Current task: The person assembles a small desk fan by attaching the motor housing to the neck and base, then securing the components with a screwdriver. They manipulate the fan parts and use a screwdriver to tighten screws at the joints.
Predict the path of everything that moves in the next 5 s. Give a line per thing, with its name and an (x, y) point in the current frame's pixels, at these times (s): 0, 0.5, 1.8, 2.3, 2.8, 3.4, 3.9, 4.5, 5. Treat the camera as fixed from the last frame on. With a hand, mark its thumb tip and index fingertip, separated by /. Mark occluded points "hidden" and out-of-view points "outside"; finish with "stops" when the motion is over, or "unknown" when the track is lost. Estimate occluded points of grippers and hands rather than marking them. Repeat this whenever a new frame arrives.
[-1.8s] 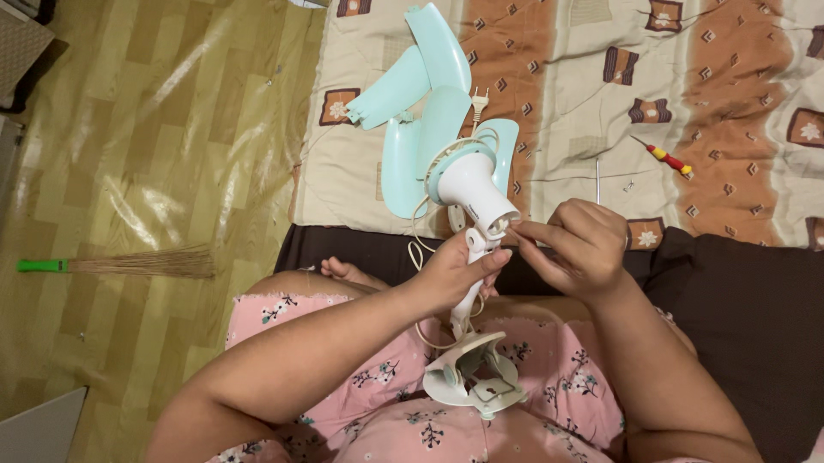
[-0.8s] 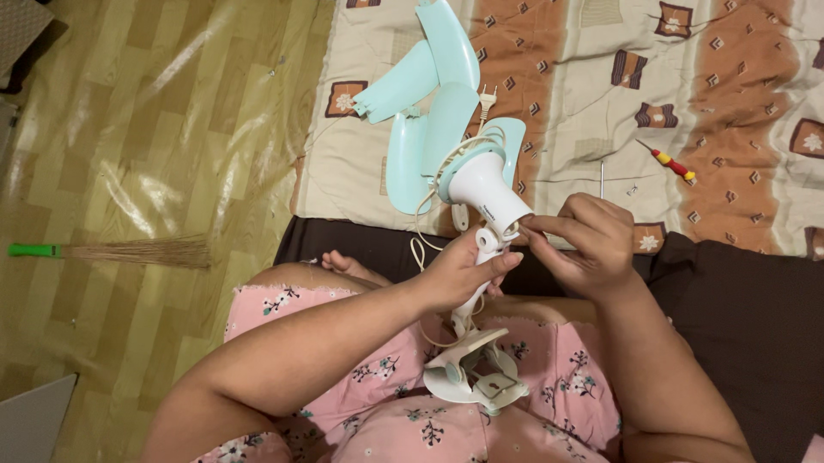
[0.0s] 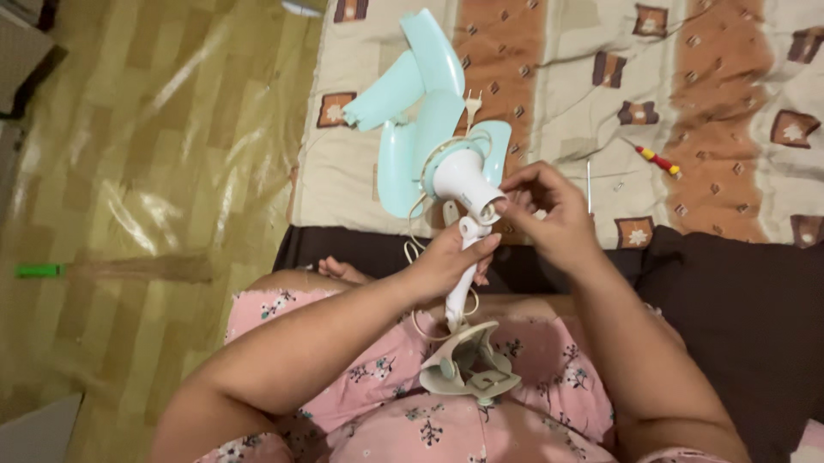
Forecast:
white and mint clip fan body: (474, 229) (450, 214) (406, 260) (404, 269) (407, 270) (409, 272) (408, 263) (413, 268) (418, 269)
long screwdriver with dark red handle: (590, 202) (590, 202) (500, 309) (493, 303) (493, 303) (472, 305) (485, 272) (489, 272) (498, 276)
left hand: (493, 240)/(491, 243) (465, 214)/(470, 226) (346, 249)/(419, 267) (343, 259)/(422, 280) (347, 260)/(427, 283) (350, 263)/(430, 282) (354, 258)/(431, 262) (358, 263)/(433, 267) (366, 263)/(437, 274)
right hand: (499, 208)/(507, 189) (582, 185)/(612, 195) (519, 366)/(540, 353) (498, 352)/(525, 349) (496, 350)/(521, 344) (489, 366)/(493, 337) (511, 339)/(517, 303) (506, 303)/(540, 317) (492, 329)/(537, 312)

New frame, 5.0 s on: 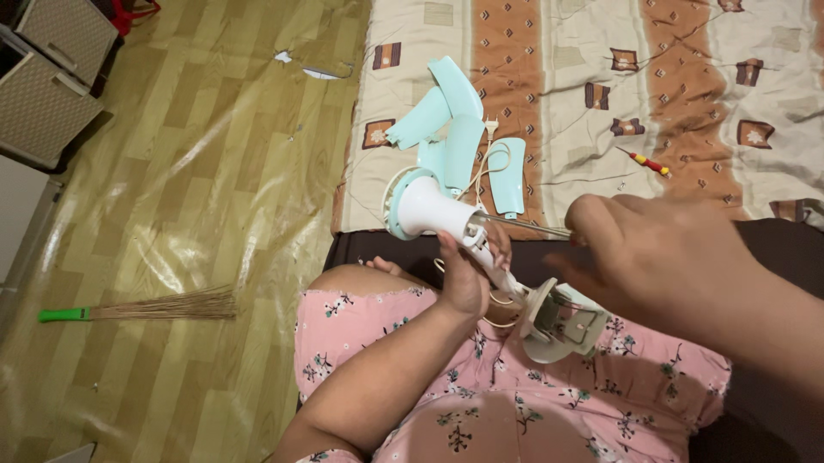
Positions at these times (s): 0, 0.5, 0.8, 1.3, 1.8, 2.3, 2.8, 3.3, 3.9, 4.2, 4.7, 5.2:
long screwdriver with dark red handle: (551, 230) (552, 227) (549, 224) (537, 231) (535, 224) (548, 223) (548, 215) (548, 219) (542, 228) (562, 220) (546, 238) (558, 229)
left hand: (433, 236)/(488, 250) (430, 232)/(485, 244) (430, 230)/(486, 245) (428, 229)/(478, 241) (424, 212)/(475, 228) (435, 223)/(476, 233) (434, 224)/(475, 233) (432, 217)/(486, 198) (447, 213)/(488, 220) (458, 222)/(501, 240) (446, 215)/(490, 247) (458, 223)/(492, 250)
right hand: (559, 262)/(598, 236) (570, 254)/(591, 223) (581, 243)/(593, 225) (550, 251)/(575, 247) (575, 245)/(574, 234) (559, 234)/(568, 232) (589, 222)/(580, 203) (570, 246)/(579, 219) (573, 229)/(559, 217) (578, 216)/(581, 234) (587, 250)/(578, 228) (560, 227)/(554, 239)

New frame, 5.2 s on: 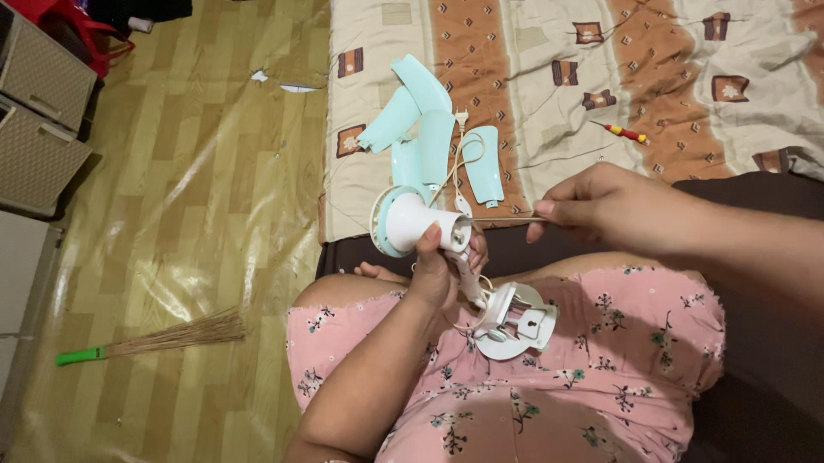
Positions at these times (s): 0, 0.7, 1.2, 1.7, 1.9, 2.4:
white and mint clip fan body: (457, 253) (452, 254) (451, 251) (456, 254) (458, 255) (439, 248)
long screwdriver with dark red handle: (529, 219) (508, 224) (506, 217) (507, 223) (512, 225) (602, 166)
left hand: (432, 224)/(472, 246) (425, 224)/(464, 243) (422, 218)/(464, 243) (437, 220)/(467, 249) (437, 220)/(472, 247) (397, 212)/(442, 247)
right hand: (529, 217)/(528, 229) (527, 236)/(538, 225) (540, 238)/(531, 215) (511, 226)/(512, 218) (513, 229)/(520, 248) (595, 157)/(588, 142)

